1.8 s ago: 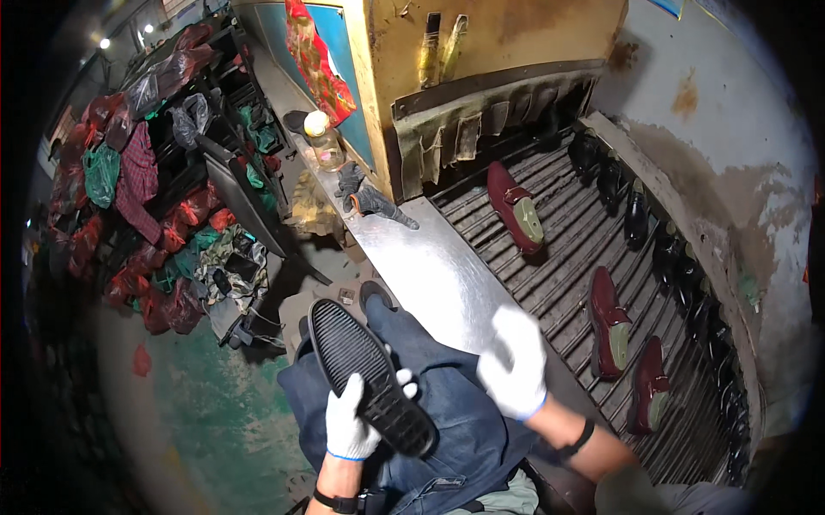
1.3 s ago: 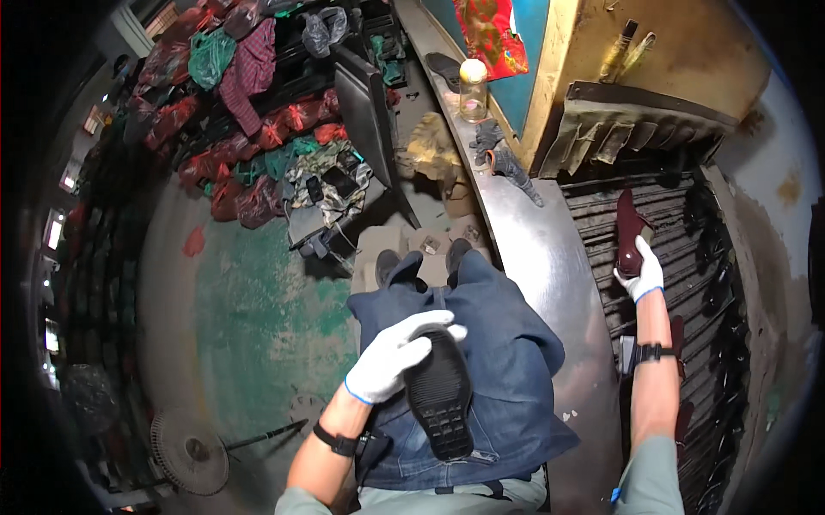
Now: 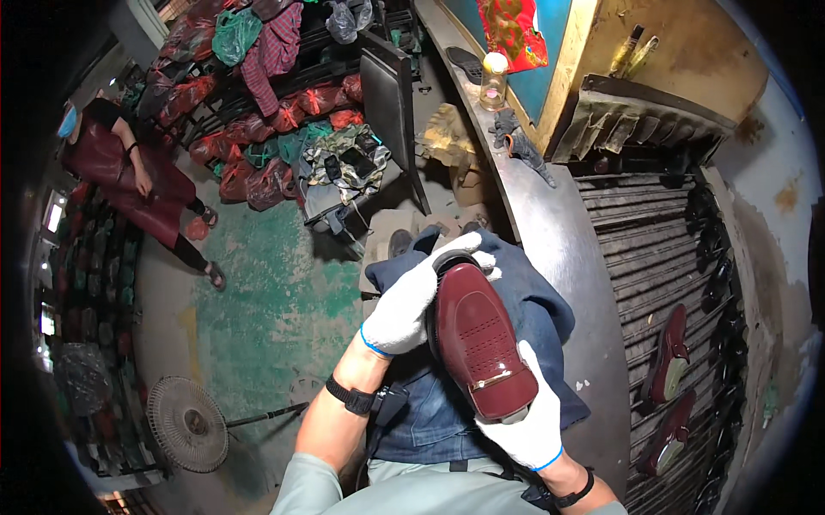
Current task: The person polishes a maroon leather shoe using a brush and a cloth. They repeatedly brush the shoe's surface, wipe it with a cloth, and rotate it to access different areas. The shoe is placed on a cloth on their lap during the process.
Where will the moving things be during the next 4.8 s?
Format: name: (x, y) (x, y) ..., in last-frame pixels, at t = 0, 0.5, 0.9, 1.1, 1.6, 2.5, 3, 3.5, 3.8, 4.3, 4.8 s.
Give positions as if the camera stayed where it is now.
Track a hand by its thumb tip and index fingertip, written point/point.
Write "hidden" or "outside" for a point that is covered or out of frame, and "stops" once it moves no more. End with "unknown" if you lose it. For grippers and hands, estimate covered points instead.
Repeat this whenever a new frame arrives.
maroon leather loafer: (482, 341) (480, 341) (478, 334) (475, 331) (470, 316) (455, 316) (462, 333) (514, 326) (523, 329) (484, 364) (478, 363)
black rubber sole: (438, 315) (436, 315) (433, 287) (431, 284) (431, 308) (546, 333) (503, 336) (541, 329) (544, 332) (505, 365) (506, 367)
left hand: (433, 267)/(475, 239) (439, 272)/(474, 242) (477, 318)/(471, 244) (474, 305)/(464, 241) (392, 238)/(453, 236) (406, 302)/(441, 285) (411, 313)/(438, 288) (482, 311)/(491, 291) (487, 319)/(499, 301) (476, 384)/(427, 344) (480, 376)/(482, 360)
right hand: (475, 413)/(520, 348) (471, 412)/(517, 347) (466, 405)/(510, 344) (464, 402)/(506, 340) (467, 393)/(508, 321) (585, 347)/(574, 276) (552, 337)/(510, 297) (572, 325)/(528, 295) (571, 330)/(529, 303) (518, 403)/(516, 353) (522, 387)/(513, 364)

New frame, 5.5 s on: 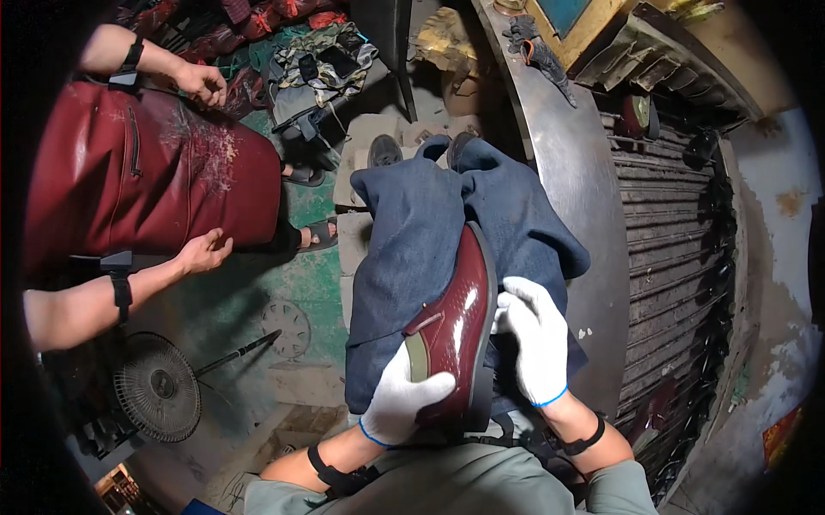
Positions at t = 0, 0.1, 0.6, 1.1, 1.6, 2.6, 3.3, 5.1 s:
maroon leather loafer: (451, 328) (455, 330) (498, 252) (500, 298) (487, 302) (499, 324) (507, 329) hidden
black rubber sole: (486, 332) (488, 331) (481, 317) (474, 303) (458, 310) (485, 332) (495, 349) hidden
left hand: (451, 380)/(455, 326) (454, 384)/(454, 324) (495, 377)/(466, 305) (480, 276)/(461, 231) (447, 259)/(450, 238) (485, 217)/(503, 192) (517, 273)/(517, 274) (506, 232)/(501, 232)
right hand: (514, 303)/(504, 285) (527, 289)/(515, 260) (476, 365)/(520, 273) (527, 337)/(496, 295) (504, 347)/(488, 295) (547, 329)/(478, 316) (539, 294)/(480, 291) (646, 143)/(657, 140)

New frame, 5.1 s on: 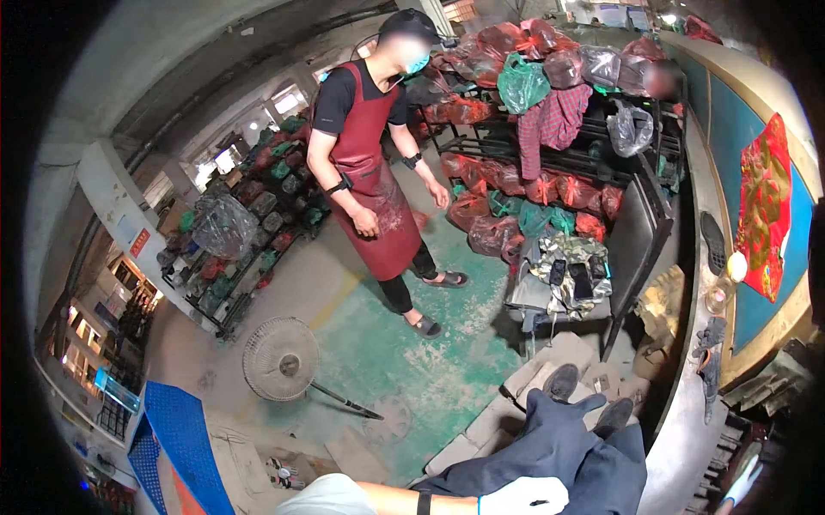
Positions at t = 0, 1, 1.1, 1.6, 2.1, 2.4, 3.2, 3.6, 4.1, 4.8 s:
maroon leather loafer: (747, 449) (747, 449) (750, 452) (750, 465) outside outside outside outside (574, 511) (535, 454)
black rubber sole: hidden (558, 514) (562, 510) (575, 504) outside (579, 480) (567, 475) (582, 455) (580, 451) (596, 514)
left hand: (561, 508)/(560, 505) (546, 497)/(571, 471) (561, 481)/(582, 457) (598, 458)/(614, 453) (590, 452)/(609, 457) (593, 435)/(628, 439) (596, 455)/(635, 447) (586, 491)/(632, 449) (595, 492)/(630, 443) (546, 463)/(562, 444)

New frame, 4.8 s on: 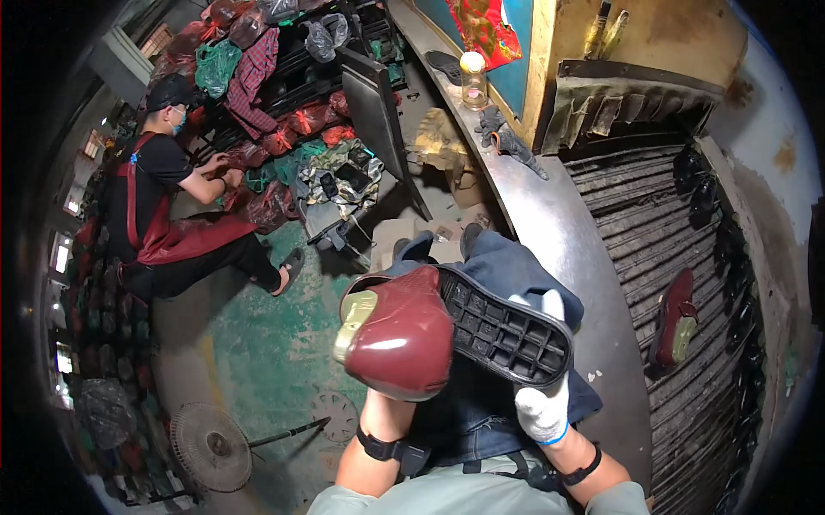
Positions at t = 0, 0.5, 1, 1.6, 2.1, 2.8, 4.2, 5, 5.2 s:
maroon leather loafer: (397, 332) (436, 327) (501, 321) (518, 342) (484, 378) (476, 370) (516, 319) (499, 329) (499, 325)
black rubber sole: (503, 328) (500, 333) (545, 324) (553, 344) (512, 370) (506, 365) (494, 330) (480, 357) (481, 354)
left hand: (414, 330)/(416, 306) (373, 315)/(421, 283) (469, 309)/(482, 283) (493, 342)/(504, 321) (478, 387)/(448, 361) (483, 384)/(479, 363) (462, 345)/(449, 308) (461, 304)/(459, 292) (464, 306)/(460, 287)
right hand: (519, 399)/(535, 311) (512, 353)/(506, 288) (566, 326)/(532, 285) (560, 353)/(546, 298) (521, 394)/(518, 363) (516, 396)/(512, 369) (557, 345)/(498, 340) (525, 370)/(499, 351) (525, 360)/(502, 350)

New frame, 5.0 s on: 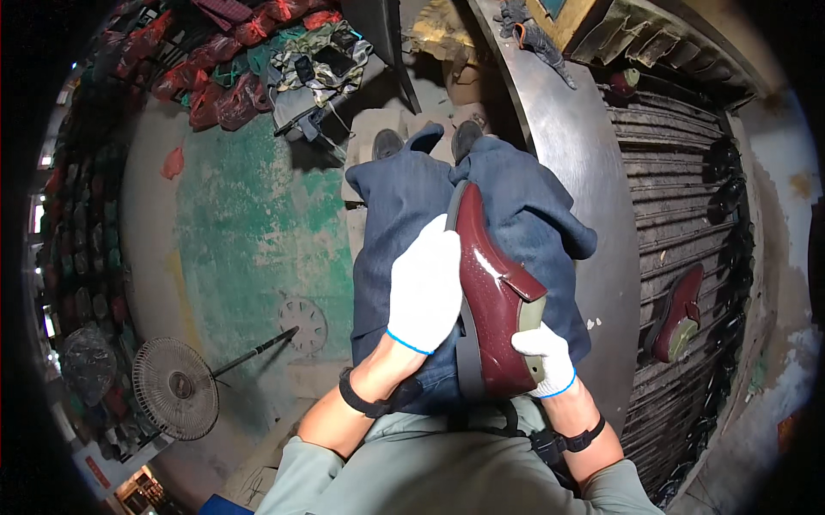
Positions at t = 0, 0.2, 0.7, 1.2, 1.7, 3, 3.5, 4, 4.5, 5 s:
maroon leather loafer: (496, 294) (499, 292) (510, 295) (492, 282) (482, 279) (526, 238) (542, 236) (540, 234) (553, 250) (679, 229)
black rubber sole: (464, 315) (467, 314) (477, 294) (442, 260) (433, 240) hidden hidden hidden (501, 202) (659, 226)
left hand: (450, 244)/(449, 223) (455, 254)/(453, 223) (470, 335)/(461, 267) (469, 300)/(408, 230) (480, 274)/(452, 203) (398, 189)/(467, 179) (424, 189)/(480, 182) (442, 187)/(492, 182) (449, 174)/(500, 168) (404, 185)/(459, 178)
right hand: (516, 343)/(487, 304) (517, 330)/(490, 301) (536, 311)/(490, 284) (492, 346)/(486, 291) (461, 371)/(514, 283) (484, 331)/(567, 261) (496, 324)/(578, 260) (493, 322)/(579, 258) (524, 315)/(572, 251) (673, 247)/(685, 239)

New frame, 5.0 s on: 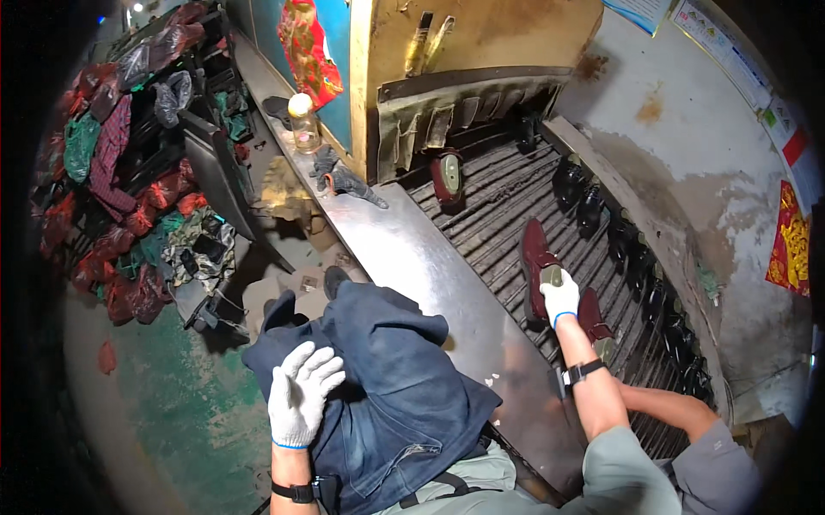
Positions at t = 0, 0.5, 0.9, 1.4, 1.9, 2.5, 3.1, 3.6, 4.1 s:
maroon leather loafer: (447, 178) (447, 178) (447, 178) (447, 178) (455, 176) (453, 275) (365, 395) (362, 391) (363, 388)
black rubber sole: hidden hidden hidden (342, 338) (345, 401) (354, 395) (298, 375) (300, 384) (303, 384)
left hand: (272, 365)/(311, 344) (287, 374)/(315, 348) (293, 361)/(329, 337) (313, 336)/(339, 321) (320, 373)/(325, 357) (300, 340)/(326, 320) (265, 351)/(300, 306) (280, 354)/(312, 302) (283, 355)/(316, 301)
right hand: (543, 285)/(552, 270) (433, 220)/(454, 185) (441, 161)/(441, 163) (423, 389)/(405, 351) (446, 191)/(465, 177) (480, 301)/(434, 294) (403, 458)/(407, 381) stops

